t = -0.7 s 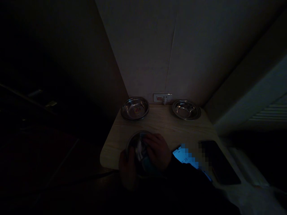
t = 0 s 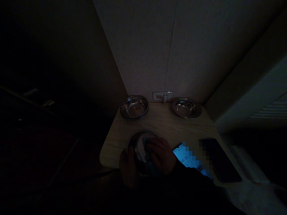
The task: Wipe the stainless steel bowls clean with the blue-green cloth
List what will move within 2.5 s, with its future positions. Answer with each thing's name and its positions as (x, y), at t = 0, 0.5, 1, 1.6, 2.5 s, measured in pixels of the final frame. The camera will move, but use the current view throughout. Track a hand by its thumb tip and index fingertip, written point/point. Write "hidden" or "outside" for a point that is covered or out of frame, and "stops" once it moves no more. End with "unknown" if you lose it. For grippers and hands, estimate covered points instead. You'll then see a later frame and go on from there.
right hand: (150, 155)/(144, 150) (151, 152)/(144, 147) (149, 149)/(142, 143) (149, 149)/(143, 143) (148, 162)/(139, 155)

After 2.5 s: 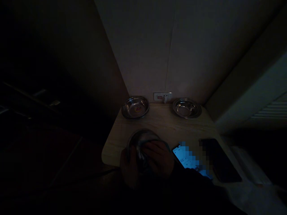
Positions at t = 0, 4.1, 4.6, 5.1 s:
left hand: (132, 147)/(132, 150) (135, 153)/(133, 151) (135, 150)/(134, 149) (133, 148)/(135, 148)
right hand: (148, 160)/(139, 152) (147, 149)/(142, 144) (146, 147)/(141, 144) (146, 153)/(142, 148)

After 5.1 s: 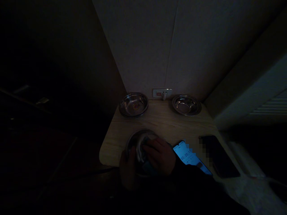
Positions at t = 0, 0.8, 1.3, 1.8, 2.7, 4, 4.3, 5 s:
blue-green cloth: (146, 157) (144, 156) (146, 156) (149, 159) (150, 158) (145, 157) (157, 150) (151, 157)
right hand: (147, 150)/(143, 146) (147, 152)/(142, 148) (148, 152)/(143, 147) (147, 155)/(143, 151) (147, 152)/(143, 148) (146, 150)/(142, 146) (162, 136)/(158, 131) (150, 145)/(147, 143)

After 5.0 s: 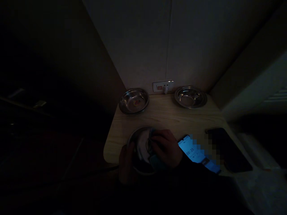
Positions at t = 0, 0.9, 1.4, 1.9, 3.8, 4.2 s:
blue-green cloth: (154, 155) (148, 156) (147, 160) (147, 158) (157, 155) (150, 157)
right hand: (152, 143)/(149, 141) (147, 147)/(142, 144) (148, 147)/(142, 145) (149, 147)/(142, 144) (156, 141)/(152, 137) (148, 154)/(144, 150)

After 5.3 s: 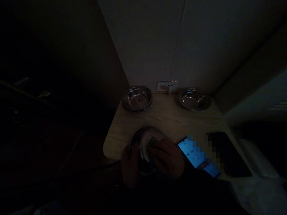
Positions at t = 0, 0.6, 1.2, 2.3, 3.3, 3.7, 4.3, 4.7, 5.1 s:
stainless steel bowl: (147, 150) (146, 149) (146, 151) (146, 148) (145, 145) (146, 144) (143, 145) (141, 144) (143, 147)
blue-green cloth: (152, 154) (150, 156) (149, 158) (155, 158) (153, 160) (155, 160) (156, 156) (163, 143) (161, 148)
left hand: (136, 142)/(139, 144) (137, 143)/(138, 147) (137, 144)/(138, 146) (139, 146)/(137, 151) (137, 147)/(138, 149) (139, 148)/(139, 153) (135, 147)/(136, 149) (134, 150)/(131, 145) unknown
right hand: (149, 151)/(144, 147) (149, 153)/(144, 148) (150, 149)/(145, 145) (152, 148)/(147, 144) (150, 147)/(145, 144) (149, 147)/(144, 145) (153, 138)/(147, 136) (165, 125)/(160, 123) (161, 132)/(156, 128)

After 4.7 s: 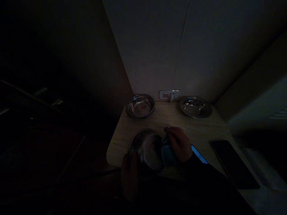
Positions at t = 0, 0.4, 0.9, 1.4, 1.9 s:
stainless steel bowl: (146, 152) (148, 154) (150, 156) stops
blue-green cloth: (167, 151) (166, 156) (154, 161) (151, 162) (151, 163)
right hand: (170, 133)/(165, 130) (166, 140)/(161, 136) (154, 156)/(148, 151) (153, 156)/(147, 152) (151, 157)/(145, 153)

